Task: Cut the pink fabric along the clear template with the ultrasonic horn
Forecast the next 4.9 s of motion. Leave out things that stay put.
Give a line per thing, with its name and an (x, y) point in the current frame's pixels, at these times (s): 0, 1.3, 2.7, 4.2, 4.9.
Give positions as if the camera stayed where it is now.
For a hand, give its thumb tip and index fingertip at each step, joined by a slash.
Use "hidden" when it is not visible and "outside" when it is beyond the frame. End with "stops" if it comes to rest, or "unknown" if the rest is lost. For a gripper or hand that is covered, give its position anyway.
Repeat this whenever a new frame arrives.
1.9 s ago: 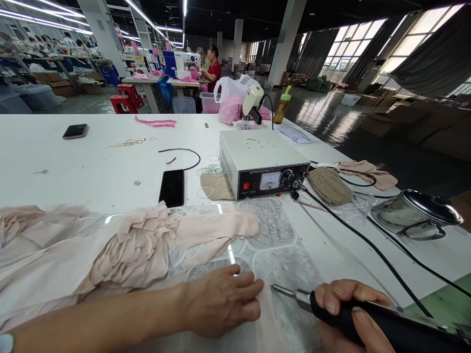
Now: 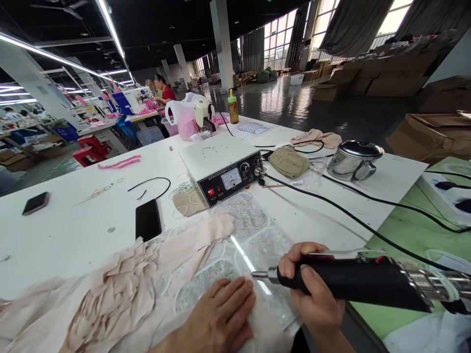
black handheld ultrasonic horn: (357, 280) (346, 276) (360, 299) (364, 301) (385, 318)
pale pink fabric strip: (254, 329) (253, 332) (244, 344) (241, 342) (199, 317)
left hand: (251, 326)/(256, 298) (252, 326)/(261, 306) (253, 327)/(259, 304) (254, 326)/(260, 303) (253, 327)/(264, 309)
right hand: (304, 261)/(304, 258) (297, 258)/(300, 256) (322, 282)/(325, 282) (319, 281)/(322, 283) (334, 295)/(333, 294)

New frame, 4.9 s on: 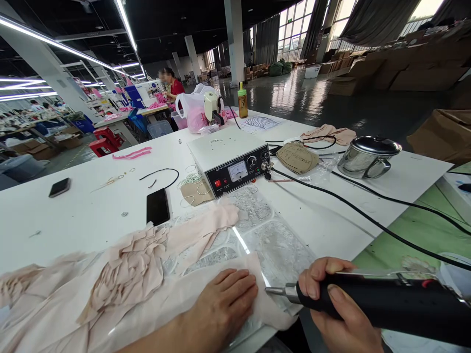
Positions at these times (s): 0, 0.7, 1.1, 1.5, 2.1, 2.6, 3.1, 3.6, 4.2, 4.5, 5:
black handheld ultrasonic horn: (379, 302) (372, 300) (369, 296) (366, 295) (361, 297) (360, 295) (360, 295) (363, 295) (361, 294) (363, 296) (357, 293)
pale pink fabric strip: (202, 292) (201, 293) (200, 291) (200, 292) (214, 305) (215, 307) (217, 305) (219, 305) stops
left hand: (252, 305)/(263, 291) (253, 304)/(262, 288) (249, 304)/(261, 288) (248, 304)/(263, 286) (256, 274)/(263, 279) (262, 279)/(261, 283) stops
right hand: (331, 279)/(330, 279) (332, 278)/(333, 274) (328, 275)/(331, 274) (328, 275)/(332, 273) (335, 278)/(337, 275) (337, 280)/(337, 274) (337, 280)/(338, 275) (339, 279)/(340, 274) (339, 278)/(339, 274) (352, 283)/(349, 280) (338, 279)/(338, 275)

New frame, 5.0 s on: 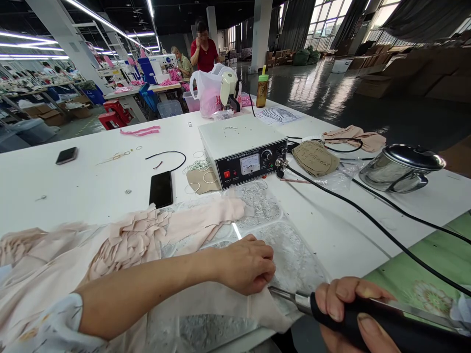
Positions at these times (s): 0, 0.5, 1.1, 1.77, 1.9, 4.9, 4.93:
black handheld ultrasonic horn: (383, 325) (378, 329) outside outside outside hidden hidden
pale pink fabric strip: (217, 298) (217, 298) (207, 284) (198, 273) (197, 271) (193, 280) (193, 280)
left hand: (262, 278)/(261, 282) (262, 278)/(261, 282) (256, 303)/(258, 297) (236, 306)/(248, 303) (238, 306)/(249, 301) (256, 352)/(267, 309) (256, 352)/(267, 309)
right hand: (361, 303)/(358, 297) (353, 308)/(358, 314) (406, 345)/(397, 327) outside/(363, 327) (371, 350)/(356, 327) unknown

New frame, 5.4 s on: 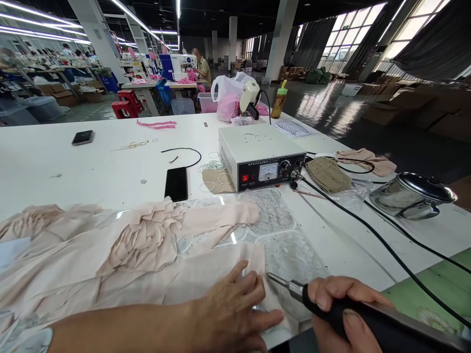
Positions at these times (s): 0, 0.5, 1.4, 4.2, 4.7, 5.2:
black handheld ultrasonic horn: (372, 322) (381, 310) (379, 327) hidden hidden hidden
pale pink fabric strip: (208, 276) (209, 270) (211, 268) outside (123, 334) (121, 338)
left hand: outside/(282, 313) (268, 352)/(284, 314) (270, 352)/(284, 314) outside (115, 310)/(117, 310) (109, 311)/(105, 320)
right hand: (346, 301)/(350, 304) (328, 275)/(332, 272) (349, 301)/(350, 302) unknown

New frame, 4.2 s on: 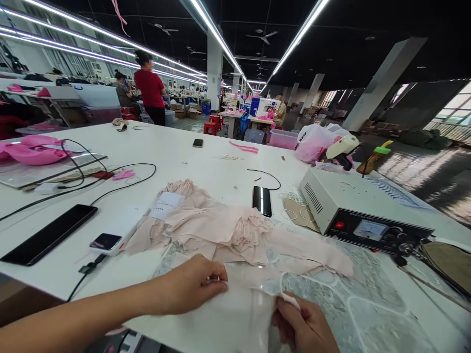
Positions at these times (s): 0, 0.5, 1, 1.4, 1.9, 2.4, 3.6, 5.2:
pale pink fabric strip: (232, 316) (236, 293) (235, 295) (240, 270) (221, 225) (226, 224) (211, 218) (211, 218)
pale pink fabric strip: (305, 247) (305, 247) (305, 247) (305, 247) (305, 247) (305, 247) (295, 241) (316, 325)
left hand: (224, 286)/(223, 293) (221, 268)/(221, 269) (218, 266)/(217, 271) (214, 253)/(212, 260) (206, 219)/(215, 212) (212, 233)/(219, 217) (306, 236)/(306, 229) (329, 315)/(351, 320)

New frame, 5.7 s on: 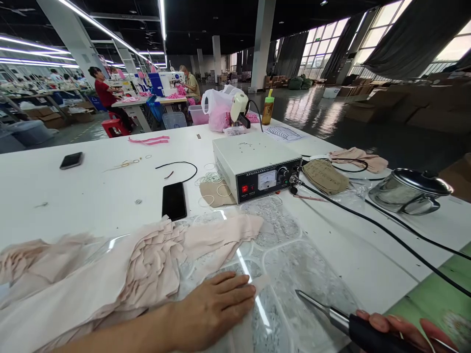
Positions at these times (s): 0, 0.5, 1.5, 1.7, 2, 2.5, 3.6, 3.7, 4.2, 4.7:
black handheld ultrasonic horn: hidden hidden (375, 305) (370, 300) (368, 298) (353, 297) (363, 299) (364, 300) (370, 310) (379, 320)
pale pink fabric strip: (232, 331) (232, 337) (230, 340) (230, 340) (230, 345) (223, 352) outside outside outside outside
left hand: (241, 314)/(257, 302) (242, 314)/(256, 305) (242, 315)/(252, 307) (241, 316)/(252, 306) (242, 318)/(253, 307) (244, 320)/(254, 308) (244, 319)/(254, 307) (243, 321)/(254, 309) (234, 327)/(242, 323) (240, 328)/(247, 322)

